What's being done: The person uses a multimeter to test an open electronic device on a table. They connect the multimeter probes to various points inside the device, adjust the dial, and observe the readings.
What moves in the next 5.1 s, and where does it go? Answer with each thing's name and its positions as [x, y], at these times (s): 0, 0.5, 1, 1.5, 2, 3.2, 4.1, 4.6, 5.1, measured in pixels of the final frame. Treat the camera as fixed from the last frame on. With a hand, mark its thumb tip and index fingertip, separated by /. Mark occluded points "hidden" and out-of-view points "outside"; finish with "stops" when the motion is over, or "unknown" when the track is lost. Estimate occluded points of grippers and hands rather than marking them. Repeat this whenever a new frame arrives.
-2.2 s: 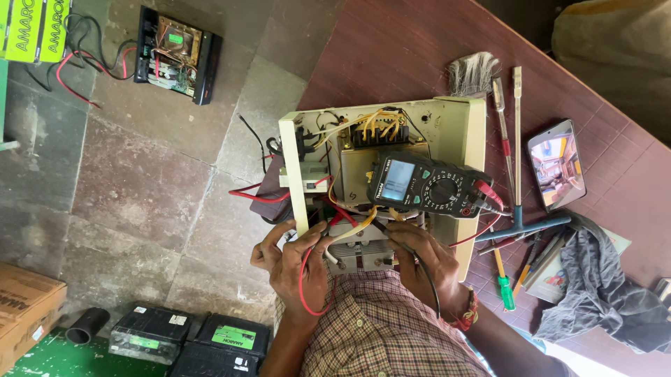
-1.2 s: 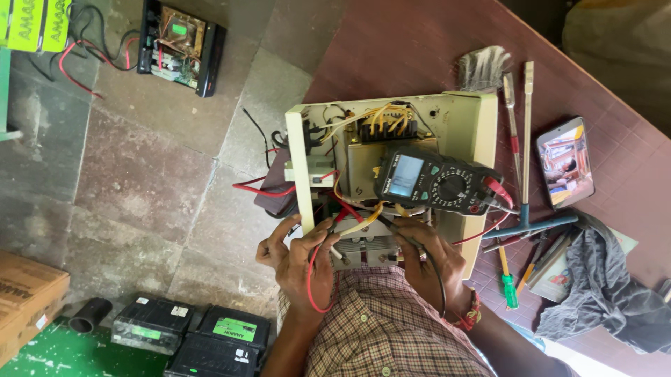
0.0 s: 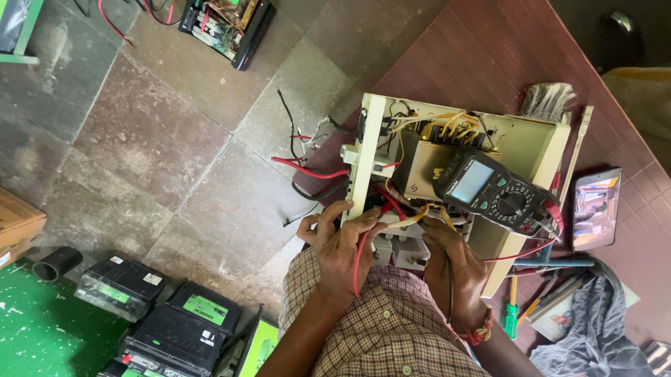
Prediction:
black multimeter probe: [440, 240] [433, 242] [423, 245] [421, 242] [425, 239] stops
left hand: [382, 221]/[369, 227] [382, 222]/[369, 227] [383, 222]/[370, 227] [379, 222]/[372, 222] [378, 222]/[374, 213] [377, 217]/[372, 217] stops
right hand: [434, 235]/[434, 230] [431, 235]/[429, 228] [415, 237]/[421, 227] [415, 238]/[420, 225] [419, 235]/[422, 224] [428, 231]/[430, 220] [423, 230]/[427, 218] stops

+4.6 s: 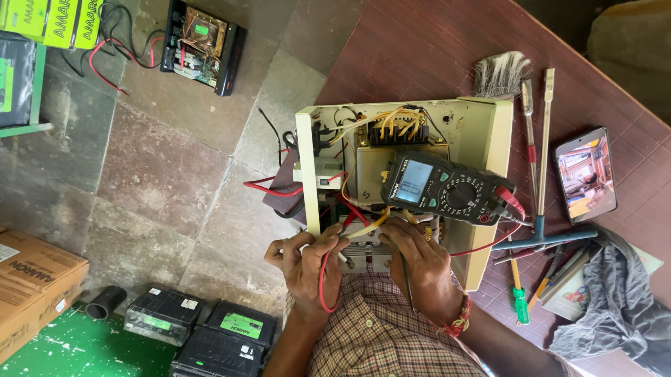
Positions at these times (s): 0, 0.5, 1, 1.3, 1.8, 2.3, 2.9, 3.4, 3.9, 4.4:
right hand: [392, 236]/[388, 225] [391, 237]/[388, 226] [392, 238]/[387, 226] [394, 239]/[389, 225] [394, 238]/[386, 226] [393, 239]/[384, 226] [393, 235]/[385, 226] [399, 236]/[388, 223] [399, 237]/[388, 224] [397, 247]/[397, 239]

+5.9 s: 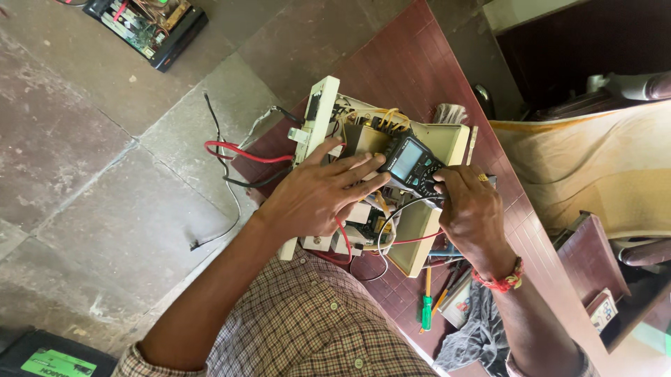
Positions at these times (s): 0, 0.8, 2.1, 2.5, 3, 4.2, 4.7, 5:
red multimeter probe: [341, 204] [339, 206] [318, 218] [318, 223] [327, 229] [284, 237] [370, 233] [410, 231]
black multimeter probe: [461, 190] [459, 191] [372, 233] [370, 235] [381, 243] [357, 280] [495, 195] [455, 174]
left hand: [353, 205]/[387, 175] [357, 207]/[384, 170] [300, 239]/[293, 227] [298, 243]/[292, 230] [297, 244]/[295, 233] [312, 236]/[316, 226] [375, 229]/[380, 214] [400, 223]/[415, 187]
right hand: [440, 182]/[439, 178] [437, 184]/[438, 179] [362, 230]/[368, 218] [359, 232]/[365, 219] [370, 238]/[370, 225] [341, 260]/[338, 244] [482, 176]/[478, 170] [442, 174]/[450, 169]

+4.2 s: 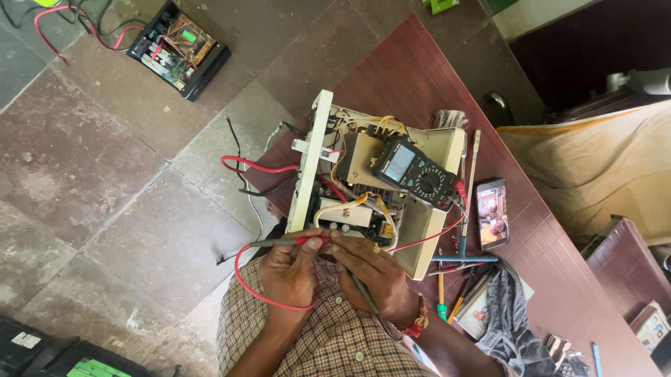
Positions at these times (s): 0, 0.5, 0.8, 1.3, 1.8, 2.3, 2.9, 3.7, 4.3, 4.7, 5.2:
red multimeter probe: [288, 242] [369, 236] [409, 236] [408, 230] [377, 221] [347, 229] [346, 227] [393, 230] [395, 226] [389, 227] [334, 230]
black multimeter probe: [355, 281] [488, 198] [450, 180] [438, 181] [464, 213] [409, 250] [404, 257] [472, 194] [444, 186] [444, 194] [401, 235]
left hand: [315, 241]/[319, 232] [373, 232]/[378, 218] [400, 228]/[412, 192] [399, 226]/[413, 192] [397, 219]/[395, 193] [379, 225]/[387, 214] [381, 224]/[387, 214] [403, 209]/[404, 195] [389, 214]/[399, 192] [397, 212]/[398, 196] [367, 226]/[367, 212]
right hand: [342, 262]/[336, 245] [475, 180]/[471, 174] [438, 180]/[446, 175] [430, 181]/[447, 180] [455, 206]/[447, 193] [392, 237]/[400, 229] [387, 242]/[395, 234] [448, 179]/[457, 168] [437, 182]/[438, 176] [442, 187]/[435, 174] [404, 235]/[406, 197]

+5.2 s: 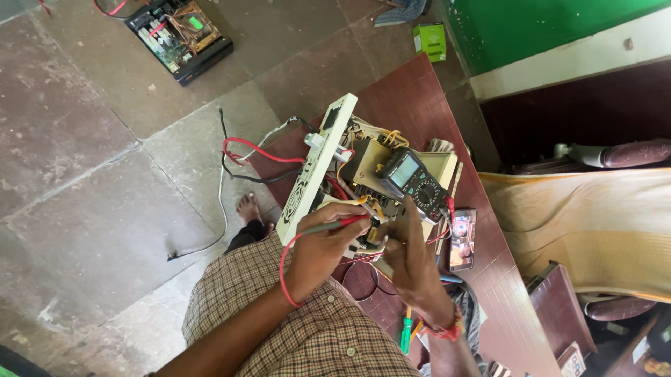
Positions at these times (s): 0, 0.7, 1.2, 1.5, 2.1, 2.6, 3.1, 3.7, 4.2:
red multimeter probe: [331, 225] [337, 230] [334, 220] [339, 220] [380, 222] [383, 213] [367, 211] [349, 237] [350, 238]
black multimeter probe: [394, 239] [384, 236] [479, 202] [466, 199] [460, 202] [465, 202] [463, 201] [393, 245] [392, 243]
left hand: [366, 225]/[366, 212] [366, 236]/[367, 226] [366, 219]/[367, 214] [370, 223]/[370, 219] [388, 221]/[381, 216] [384, 216]/[380, 213] [388, 215]/[382, 208] [376, 246]/[379, 231] [378, 247]/[380, 234]
right hand: [396, 239]/[403, 203] [375, 234]/[369, 224] [463, 194]/[459, 200] [445, 202]/[444, 202] [437, 201]/[437, 203] [445, 192]/[446, 204] [449, 191]/[447, 201] [394, 236]/[382, 228] [392, 232]/[379, 229]

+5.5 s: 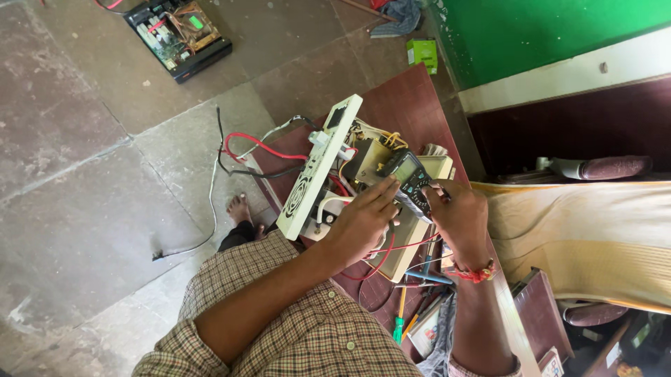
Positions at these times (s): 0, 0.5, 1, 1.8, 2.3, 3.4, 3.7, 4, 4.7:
red multimeter probe: [392, 220] [390, 219] [362, 207] [355, 212] [382, 219] [375, 206] [362, 208] [363, 216] [384, 219]
black multimeter probe: [442, 194] [437, 195] [421, 218] [400, 225] [443, 191] [439, 205] [401, 223] [400, 229] [435, 200]
left hand: [382, 225]/[391, 208] [383, 222]/[389, 210] [383, 216]/[388, 211] [384, 215]/[388, 206] [388, 214]/[386, 178] [390, 212]/[391, 190] [386, 211]/[389, 199] [388, 221]/[393, 209] [381, 219]/[386, 211]
right hand: [423, 188]/[428, 185] [422, 187]/[424, 187] [417, 215]/[409, 208] [397, 219]/[389, 213] [420, 190]/[428, 185] [429, 193]/[426, 184] [402, 210]/[387, 204] [403, 217]/[387, 213] [421, 195]/[424, 192]

